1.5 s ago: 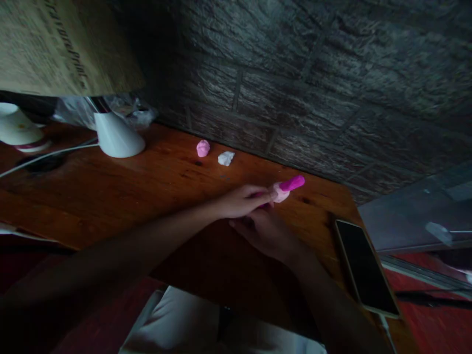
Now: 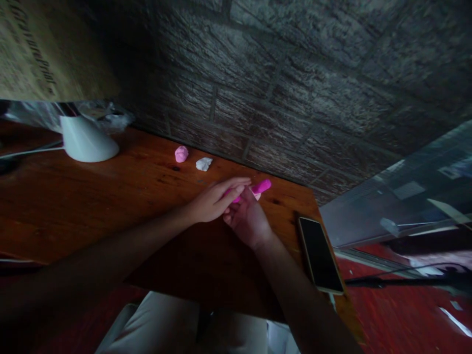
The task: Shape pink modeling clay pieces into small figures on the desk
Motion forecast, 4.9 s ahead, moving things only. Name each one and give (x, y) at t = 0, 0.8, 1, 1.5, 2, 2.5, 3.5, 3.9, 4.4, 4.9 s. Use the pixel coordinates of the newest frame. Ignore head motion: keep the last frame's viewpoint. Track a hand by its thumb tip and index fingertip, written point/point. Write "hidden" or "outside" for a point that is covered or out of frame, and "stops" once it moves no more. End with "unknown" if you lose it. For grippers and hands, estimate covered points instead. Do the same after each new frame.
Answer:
pale pink clay cup figure with magenta stem: (260, 189) (260, 189) (260, 189) (256, 189) (241, 182) (253, 182) (246, 190) (248, 188) (236, 182) (236, 182)
magenta clay piece: (237, 200) (244, 208) (250, 206) (289, 189) (274, 194) (279, 192) (273, 197) (265, 194) (249, 191) (246, 185)
left hand: (242, 189)/(253, 183) (250, 165)/(251, 173) (244, 157)/(248, 161) (261, 196)/(261, 188) (240, 166)/(243, 172) (244, 166)/(256, 189) (238, 194)/(252, 184) (255, 198)/(258, 177) (253, 198)/(257, 192) (247, 195)/(246, 191)
right hand: (243, 187)/(230, 194) (234, 187)/(236, 205) (239, 183)/(247, 207) (295, 164)/(285, 173) (271, 178)/(270, 176) (264, 182)/(260, 178) (274, 173)/(267, 180) (265, 176)/(262, 174) (252, 181)/(245, 172) (242, 188)/(242, 181)

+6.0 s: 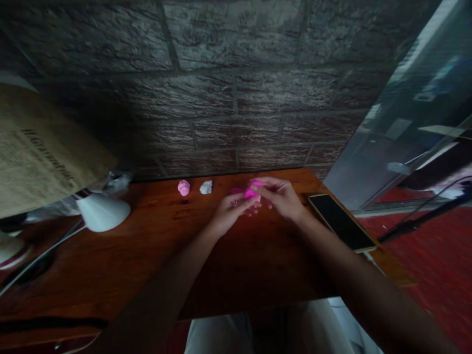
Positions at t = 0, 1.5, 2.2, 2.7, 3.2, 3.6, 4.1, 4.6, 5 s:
left hand: (256, 199)/(259, 200) (252, 194)/(258, 205) (257, 198)/(257, 207) (250, 194)/(252, 193) (249, 193)/(251, 187) (248, 191)/(249, 188) (249, 195)/(249, 189) stops
right hand: (252, 189)/(248, 185) (251, 194)/(245, 195) (250, 195)/(246, 193) (252, 192)/(251, 194) (253, 196)/(250, 191) stops

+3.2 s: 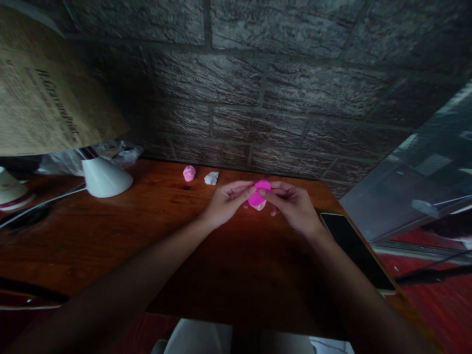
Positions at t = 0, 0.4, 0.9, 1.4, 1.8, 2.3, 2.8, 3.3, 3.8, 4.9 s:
left hand: (256, 191)/(259, 185) (255, 188)/(257, 185) (256, 193)/(257, 187) (256, 193)/(257, 187) (257, 195)/(258, 188) stops

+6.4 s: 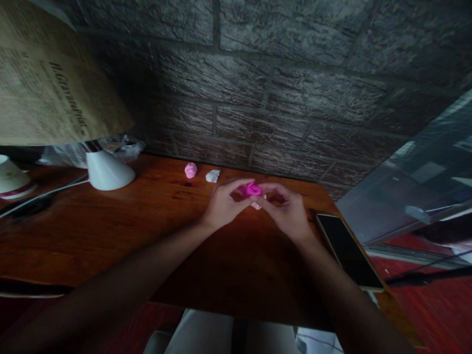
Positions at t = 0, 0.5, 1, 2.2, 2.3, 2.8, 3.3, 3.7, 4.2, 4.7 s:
pale pink clay cup figure with magenta stem: (255, 205) (255, 205) (255, 205) (257, 201) (257, 200) (257, 193) (255, 192) stops
magenta clay piece: (253, 189) (256, 187) (255, 190) (271, 185) (270, 187) (267, 184) (260, 187) (259, 188) stops
left hand: (256, 197)/(255, 182) (260, 199)/(256, 183) (260, 200)/(260, 190) (254, 210)/(266, 186) (255, 208)/(264, 191) (263, 207)/(258, 185) (262, 204)/(257, 185) stops
right hand: (253, 198)/(255, 190) (257, 195)/(257, 186) (256, 199)/(255, 184) (266, 194)/(265, 182) (265, 196)/(265, 184) (264, 192)/(265, 180) (261, 195)/(258, 183) (263, 197)/(256, 185) (258, 193)/(255, 185) (259, 191)/(257, 182)

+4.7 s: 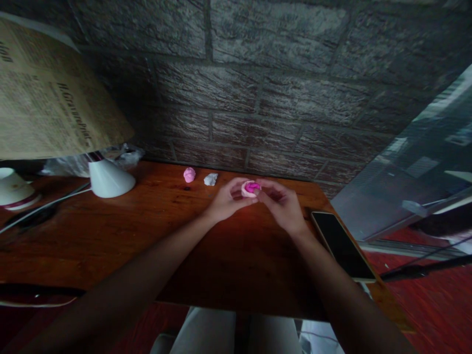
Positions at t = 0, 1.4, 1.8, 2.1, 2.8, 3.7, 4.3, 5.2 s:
pale pink clay cup figure with magenta stem: (249, 192) (247, 193) (253, 199) (255, 200) (253, 200) (249, 192) (254, 192) (247, 192)
left hand: (257, 203)/(250, 185) (254, 198)/(251, 184) (259, 207)/(257, 187) (260, 210)/(259, 189) (259, 209)/(258, 189) (255, 201)/(248, 180) (254, 200)/(252, 186) (253, 199)/(253, 184)
right hand: (254, 192)/(252, 184) (255, 188)/(255, 180) (258, 186)/(256, 183) (261, 187)/(256, 183) (259, 188)/(256, 185) (247, 209)/(245, 198) (248, 205)/(246, 196) (258, 191)/(259, 188)

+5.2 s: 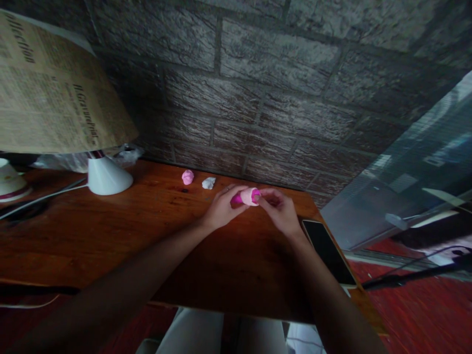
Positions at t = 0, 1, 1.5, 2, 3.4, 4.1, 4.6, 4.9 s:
pale pink clay cup figure with magenta stem: (245, 198) (243, 195) (238, 198) (239, 187) stops
magenta clay piece: (256, 197) (263, 191) (256, 192) (248, 194) (244, 200) (247, 216) (248, 219) (248, 220)
left hand: (249, 204)/(250, 190) (243, 201)/(246, 188) (235, 202)/(243, 189) (250, 199)/(246, 191) (244, 209)/(246, 195) (250, 214)/(246, 206) (252, 222)/(248, 211) (253, 221)/(249, 211)
right hand: (254, 197)/(255, 194) (269, 188)/(266, 187) (258, 195)/(256, 189) (244, 203)/(246, 194) (247, 203)/(240, 202) (252, 223)/(250, 214) (251, 222)/(244, 215) (250, 217)/(244, 218)

